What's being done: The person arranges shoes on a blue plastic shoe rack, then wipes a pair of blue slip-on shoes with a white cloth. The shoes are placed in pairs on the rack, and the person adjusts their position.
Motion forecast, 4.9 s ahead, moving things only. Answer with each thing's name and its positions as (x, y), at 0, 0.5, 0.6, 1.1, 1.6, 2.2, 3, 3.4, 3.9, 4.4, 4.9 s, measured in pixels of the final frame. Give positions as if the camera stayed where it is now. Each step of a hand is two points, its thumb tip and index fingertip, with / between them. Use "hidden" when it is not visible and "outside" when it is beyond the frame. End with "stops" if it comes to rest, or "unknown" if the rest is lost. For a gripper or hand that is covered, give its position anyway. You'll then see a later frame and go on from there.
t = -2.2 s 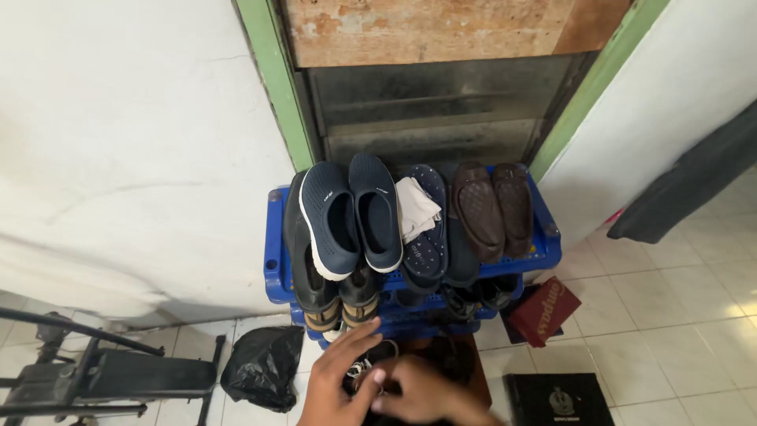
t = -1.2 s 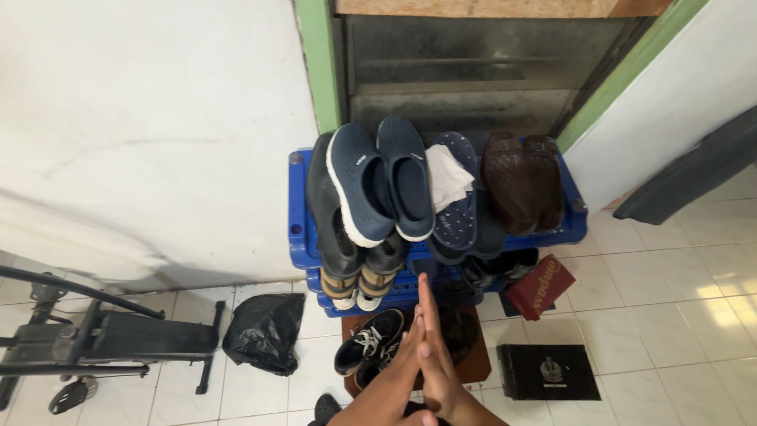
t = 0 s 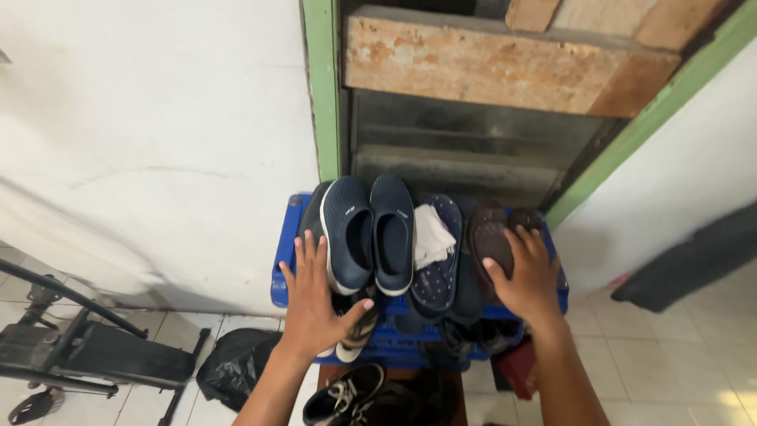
left hand: (371, 300)/(322, 237) (366, 284)/(335, 237) (362, 283)/(339, 240) (360, 288)/(337, 246) (352, 289)/(333, 248) (352, 291)/(333, 249) (342, 295)/(329, 251) stops
right hand: (488, 260)/(506, 231) (496, 253)/(493, 239) (499, 251)/(496, 239) (502, 257)/(497, 244) (502, 260)/(497, 246) (503, 259)/(498, 245) (500, 259)/(495, 244) (501, 262)/(497, 247) (502, 254)/(497, 241) (505, 257)/(498, 245) (502, 258)/(496, 247)

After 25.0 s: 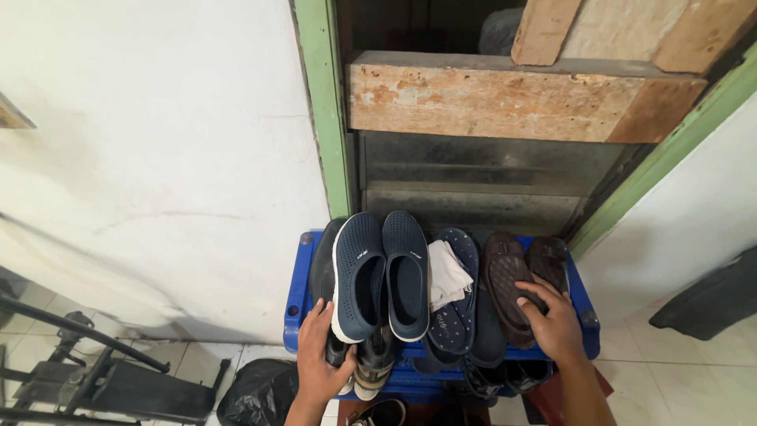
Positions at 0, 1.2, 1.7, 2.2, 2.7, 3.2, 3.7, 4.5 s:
left hand: (352, 344)/(333, 305) (354, 346)/(336, 308) (355, 348)/(335, 311) (355, 347)/(335, 309) (353, 346)/(333, 307) (352, 365)/(332, 326) (354, 344)/(335, 307) (355, 345)/(335, 307)

